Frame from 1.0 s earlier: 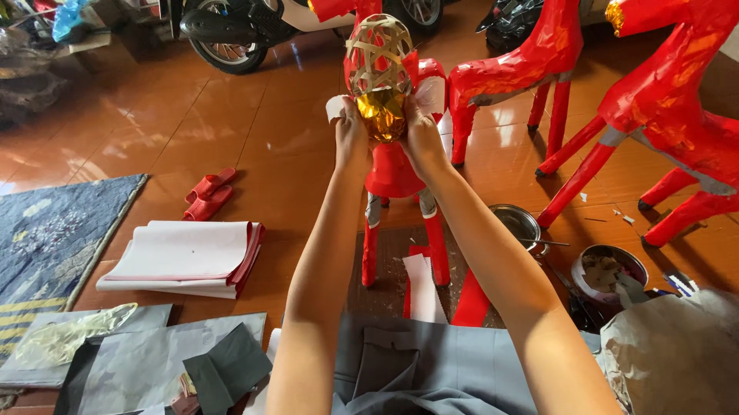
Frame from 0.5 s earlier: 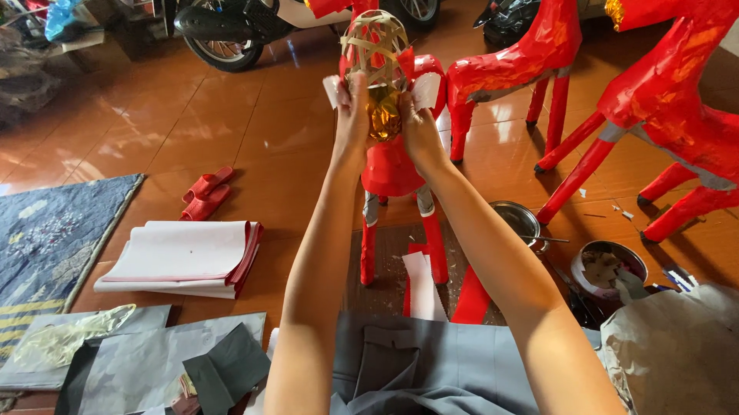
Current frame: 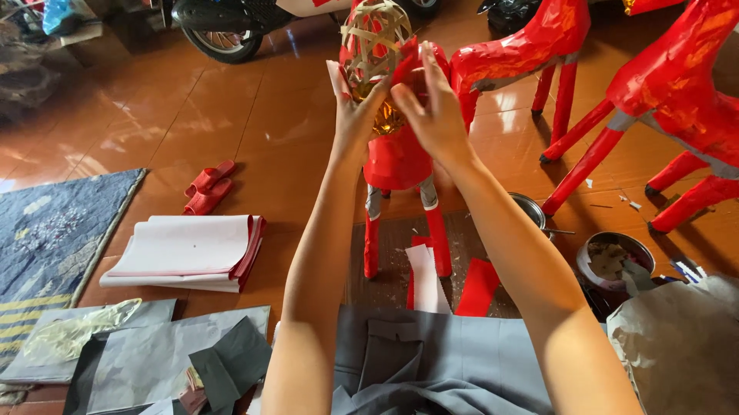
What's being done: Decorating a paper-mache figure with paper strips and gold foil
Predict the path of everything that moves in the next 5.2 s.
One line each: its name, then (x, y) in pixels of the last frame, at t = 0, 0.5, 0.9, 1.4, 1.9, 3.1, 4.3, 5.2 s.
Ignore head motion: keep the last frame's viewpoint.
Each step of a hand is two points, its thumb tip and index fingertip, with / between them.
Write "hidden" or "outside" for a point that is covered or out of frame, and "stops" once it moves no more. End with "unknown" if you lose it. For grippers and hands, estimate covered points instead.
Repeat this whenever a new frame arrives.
red paper strip with white backing: (404, 71) (401, 74) (382, 81) (358, 84) (368, 94) (392, 93) (389, 108) (397, 113)
left hand: (388, 77)/(330, 58) (379, 77)/(329, 62) (367, 71)/(331, 55) (356, 80)/(354, 81) (359, 93)/(365, 95) (336, 99)/(344, 97) (372, 129)/(374, 145) (388, 129)/(395, 141)
right hand: (392, 85)/(427, 46) (382, 83)/(423, 33) (378, 78)/(391, 25) (376, 72)/(393, 30) (377, 72)/(396, 29) (376, 67)/(388, 47) (379, 70)/(390, 68) (392, 133)/(402, 135)

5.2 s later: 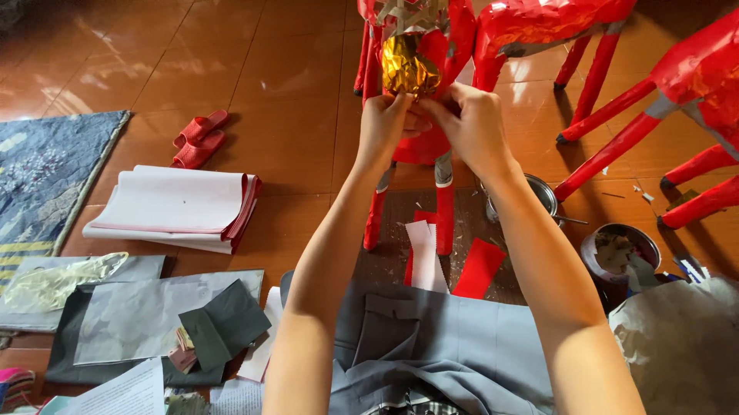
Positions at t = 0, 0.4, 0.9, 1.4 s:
red paper strip with white backing: (430, 76) (428, 76) (426, 78) (415, 106)
left hand: (416, 95)/(421, 110) (408, 97)/(409, 119) (408, 97)/(395, 123) (406, 102)/(415, 116)
right hand: (422, 100)/(432, 104) (424, 91)/(441, 103) (418, 94)/(429, 106) (417, 101)/(422, 125)

